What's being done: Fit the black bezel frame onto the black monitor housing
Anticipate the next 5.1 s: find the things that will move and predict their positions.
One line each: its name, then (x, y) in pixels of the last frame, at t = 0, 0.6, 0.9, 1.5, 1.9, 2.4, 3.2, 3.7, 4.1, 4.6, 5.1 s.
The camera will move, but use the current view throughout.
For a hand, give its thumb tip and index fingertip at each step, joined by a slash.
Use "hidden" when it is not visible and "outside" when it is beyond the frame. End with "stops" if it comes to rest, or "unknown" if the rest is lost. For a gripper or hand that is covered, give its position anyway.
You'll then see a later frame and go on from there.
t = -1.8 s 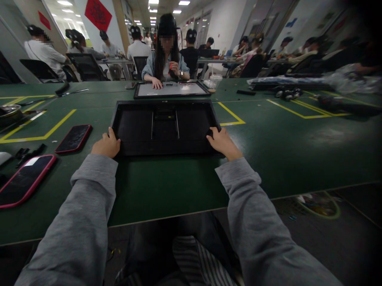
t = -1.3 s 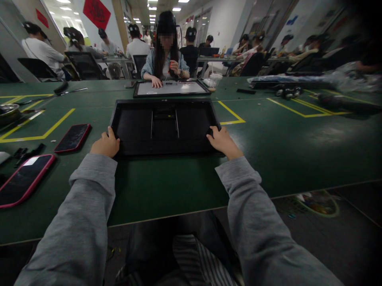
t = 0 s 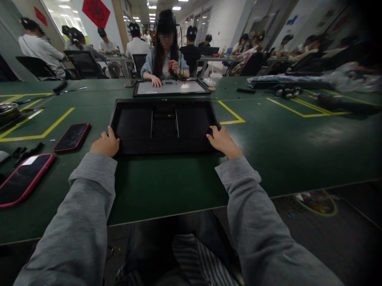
black rectangular bezel frame: (164, 126) (164, 125) (164, 125) (164, 126) (164, 126) (165, 125) (164, 123) (162, 70) (164, 122) stops
left hand: (119, 139)/(109, 127) (119, 138)/(109, 127) (119, 139)/(109, 127) (119, 139)/(109, 127) (119, 139)/(109, 127) (119, 139)/(109, 127) (109, 132)/(105, 126) (79, 119)/(63, 106) (109, 131)/(105, 125) (110, 135)/(106, 129) (110, 134)/(104, 128)
right hand: (208, 135)/(212, 127) (208, 134)/(212, 127) (207, 135)/(212, 127) (208, 135)/(211, 127) (208, 135)/(212, 127) (208, 135)/(212, 127) (222, 128)/(218, 117) (225, 114)/(245, 93) (220, 127)/(222, 118) (219, 131)/(217, 121) (217, 131)/(216, 121)

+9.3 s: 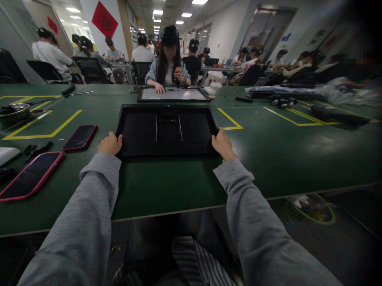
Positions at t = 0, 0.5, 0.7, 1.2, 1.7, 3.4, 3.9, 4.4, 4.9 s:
black rectangular bezel frame: (168, 130) (168, 129) (168, 130) (168, 129) (168, 129) (168, 128) (166, 93) (166, 93) (167, 120)
left hand: (122, 136)/(114, 138) (122, 137)/(113, 138) (122, 137)/(113, 138) (122, 137)/(114, 138) (122, 137)/(114, 138) (118, 137)/(114, 137) (99, 120)/(94, 113) (98, 120)/(93, 111) (114, 128)/(109, 124)
right hand: (214, 136)/(220, 128) (214, 136)/(220, 128) (214, 136)/(220, 128) (213, 135)/(220, 128) (214, 136)/(220, 128) (220, 138)/(220, 128) (221, 122)/(232, 104) unknown

